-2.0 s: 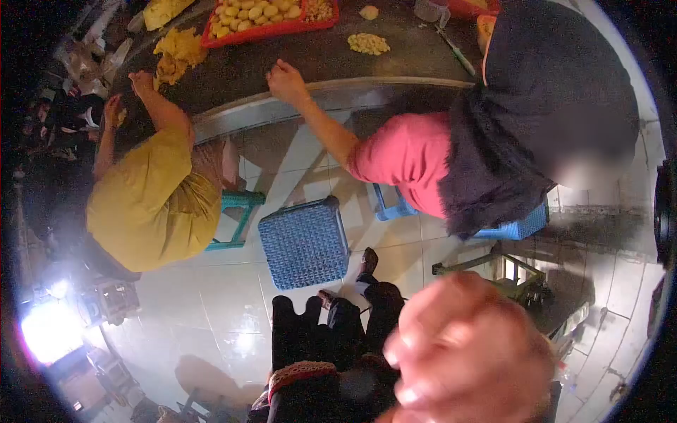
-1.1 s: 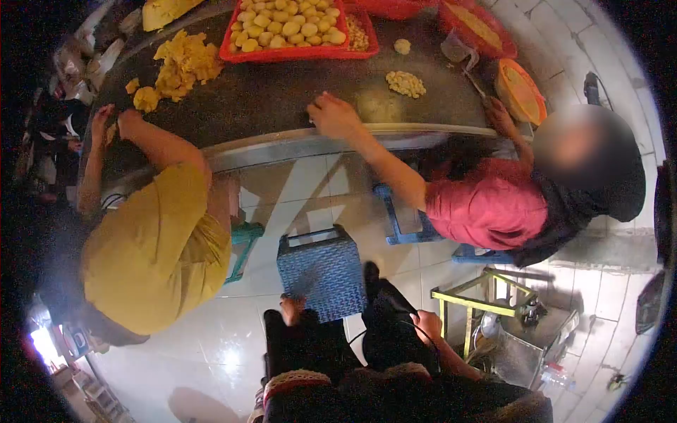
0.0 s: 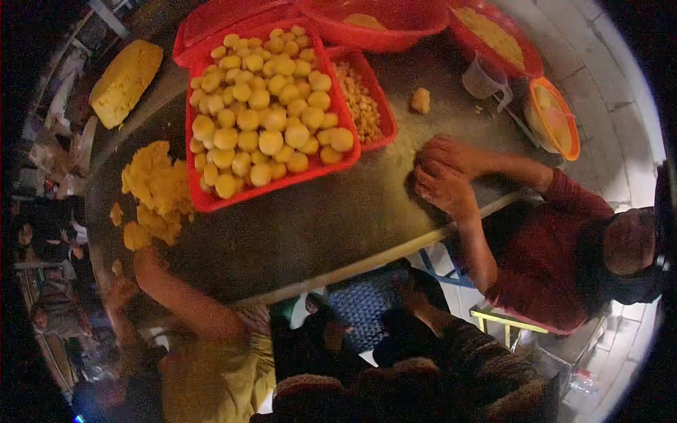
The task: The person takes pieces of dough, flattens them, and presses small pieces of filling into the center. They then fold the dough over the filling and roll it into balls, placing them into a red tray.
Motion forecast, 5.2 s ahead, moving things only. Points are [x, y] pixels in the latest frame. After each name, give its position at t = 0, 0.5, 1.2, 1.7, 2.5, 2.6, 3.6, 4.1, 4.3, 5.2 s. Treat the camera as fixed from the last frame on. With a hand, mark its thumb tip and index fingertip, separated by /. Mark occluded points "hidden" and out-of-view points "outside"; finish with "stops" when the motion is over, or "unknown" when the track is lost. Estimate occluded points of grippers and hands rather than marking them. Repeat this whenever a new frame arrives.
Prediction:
blue woven plastic stool: [365, 309] [388, 279] [380, 287] [401, 326] hidden hidden hidden hidden hidden hidden
left hand: [228, 343]/[220, 344] [134, 254]/[126, 249] [321, 262]/[310, 261] [357, 343]/[350, 328] [251, 197]/[252, 194] [249, 191]/[250, 191] [242, 193]/[243, 196] [237, 193]/[236, 192] [227, 192]/[229, 189] [212, 177]/[215, 172]
right hand: [437, 192]/[435, 179] [485, 164]/[484, 156] [406, 99]/[406, 94] [413, 104]/[416, 103] [393, 169]/[387, 156] [381, 157]/[379, 147] [342, 105]/[341, 99] [349, 106]/[344, 99] [364, 125]/[359, 115] [325, 117]/[322, 85]

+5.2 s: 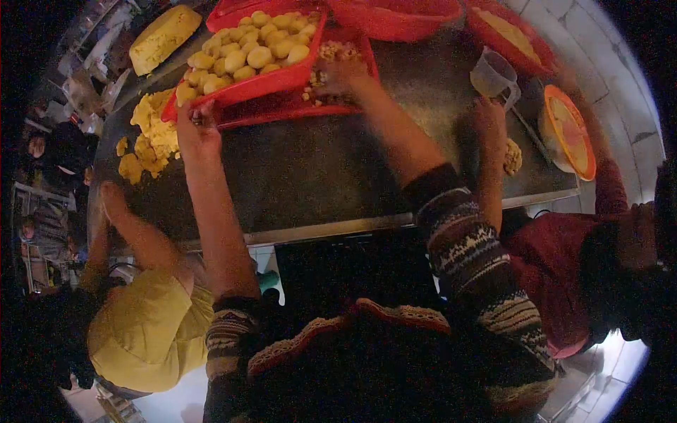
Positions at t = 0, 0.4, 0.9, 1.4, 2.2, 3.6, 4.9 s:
red tray of dough balls: [249, 61] [245, 58] [239, 51] [240, 54] [239, 48] [249, 63] [249, 63]
handful of pale filling pieces: hidden hidden hidden hidden [282, 97] [293, 167] [293, 167]
left hand: [187, 100]/[192, 98] [184, 96]/[190, 96] [173, 93]/[180, 91] [176, 94]/[183, 94] [174, 86]/[181, 85] [195, 131]/[208, 126] [165, 176]/[161, 171]
right hand: [318, 81]/[321, 50] [306, 84]/[304, 54] [201, 69]/[194, 52] [220, 88]/[216, 77] [244, 109]/[242, 96] [358, 85]/[373, 66] [134, 136]/[123, 110]

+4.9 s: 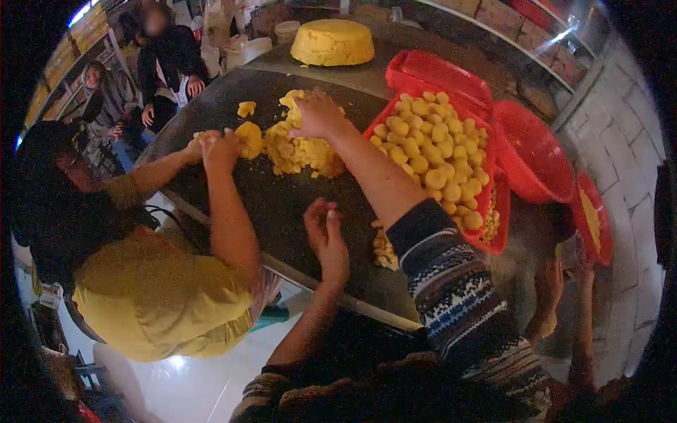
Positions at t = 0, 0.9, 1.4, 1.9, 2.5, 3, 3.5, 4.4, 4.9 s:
fist-sized lump of yellow dough: hidden hidden hidden [300, 171] [301, 168] [308, 177] [313, 186] [485, 286] [490, 282]
left hand: [329, 212]/[322, 201] [305, 187]/[293, 177] [297, 150]/[289, 145] [279, 168]/[287, 159] [283, 165]/[296, 158] [286, 168]/[298, 162] [285, 175]/[294, 168] [464, 254]/[476, 258] [487, 249]/[493, 255]
right hand: [294, 131]/[300, 97] [297, 160]/[308, 146] [298, 134]/[313, 131] [286, 152]/[308, 148] [302, 175]/[317, 166] [308, 184]/[336, 158] [323, 172]/[339, 166] [497, 290]/[511, 277] [491, 294]/[521, 276]

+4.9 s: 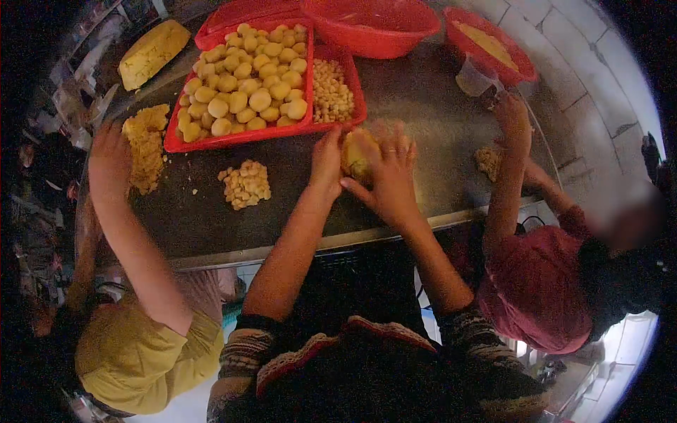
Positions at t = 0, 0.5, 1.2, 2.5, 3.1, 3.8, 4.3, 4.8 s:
fist-sized lump of yellow dough: [360, 155] [380, 134] [394, 112] [398, 118] stops
small piece of yellow dough: hidden hidden hidden [394, 149] [409, 146] hidden hidden [405, 149]
left hand: [336, 125]/[351, 127] [311, 122]/[313, 119] [312, 139]/[316, 136] [227, 203]/[222, 197] [220, 192]/[218, 185] [217, 224]/[215, 214] [206, 203]/[203, 192] [215, 200]/[212, 193]
right hand: [361, 168]/[381, 129] [375, 153]/[382, 120] [384, 122]/[393, 95] [397, 148]/[400, 140] [405, 138]/[400, 136] [412, 150]/[415, 147] [382, 171]/[379, 159] [395, 143]/[394, 141]

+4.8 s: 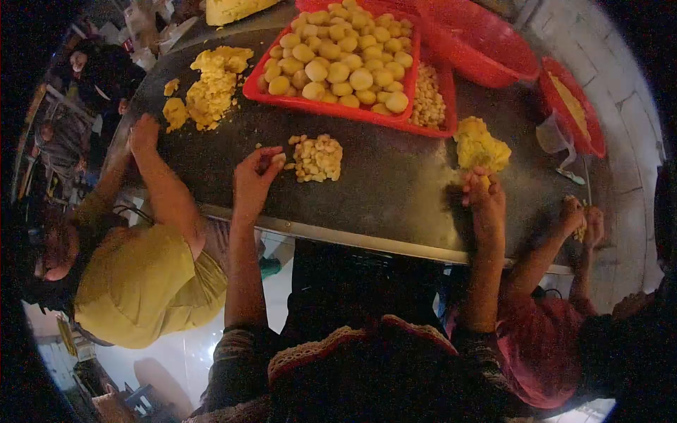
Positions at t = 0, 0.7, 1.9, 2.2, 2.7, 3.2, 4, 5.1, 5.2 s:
small piece of yellow dough: [483, 182] hidden hidden hidden [493, 186] [493, 190] [500, 200] [503, 204] [497, 198]
single pale filling piece: [278, 159] hidden hidden hidden hidden [384, 201] hidden hidden hidden
left hand: [281, 161]/[280, 153] [278, 166]/[277, 158] [383, 204]/[387, 195] [378, 206]/[384, 198] [373, 212]/[386, 200] [380, 225]/[384, 198] [426, 201]/[425, 179] [436, 187]/[442, 173] [440, 192]/[446, 182]
right hand: [477, 172]/[476, 170] [485, 182]/[483, 188] [479, 199]/[493, 173] [493, 185]/[488, 174] [487, 186]/[491, 168] [511, 178]/[499, 168] [516, 183]/[505, 179] [521, 185]/[509, 191] [517, 182]/[505, 187]

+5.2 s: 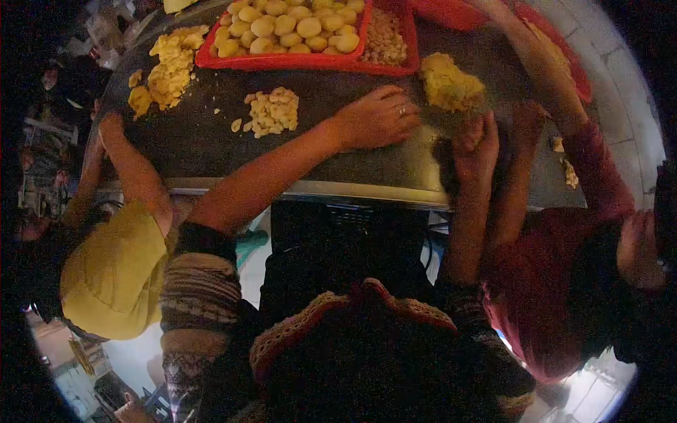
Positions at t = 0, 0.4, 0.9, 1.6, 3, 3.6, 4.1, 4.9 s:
small piece of yellow dough: [472, 131] [425, 130] [351, 133] [368, 117] [374, 125] [378, 118] [372, 125] [371, 127]
left hand: [406, 129]/[412, 117] [353, 78]/[356, 71] [369, 107]/[372, 104] [374, 127]/[378, 123] [379, 144]/[388, 130] [383, 142]/[392, 125] [379, 145]/[392, 128] [381, 152]/[386, 126]
right hand: [492, 113]/[478, 117] [360, 133]/[362, 129] [362, 132]/[364, 116] [363, 118]/[364, 104] [380, 126]/[377, 117] [385, 123]/[384, 116] [377, 132]/[374, 121] [380, 131]/[377, 120]

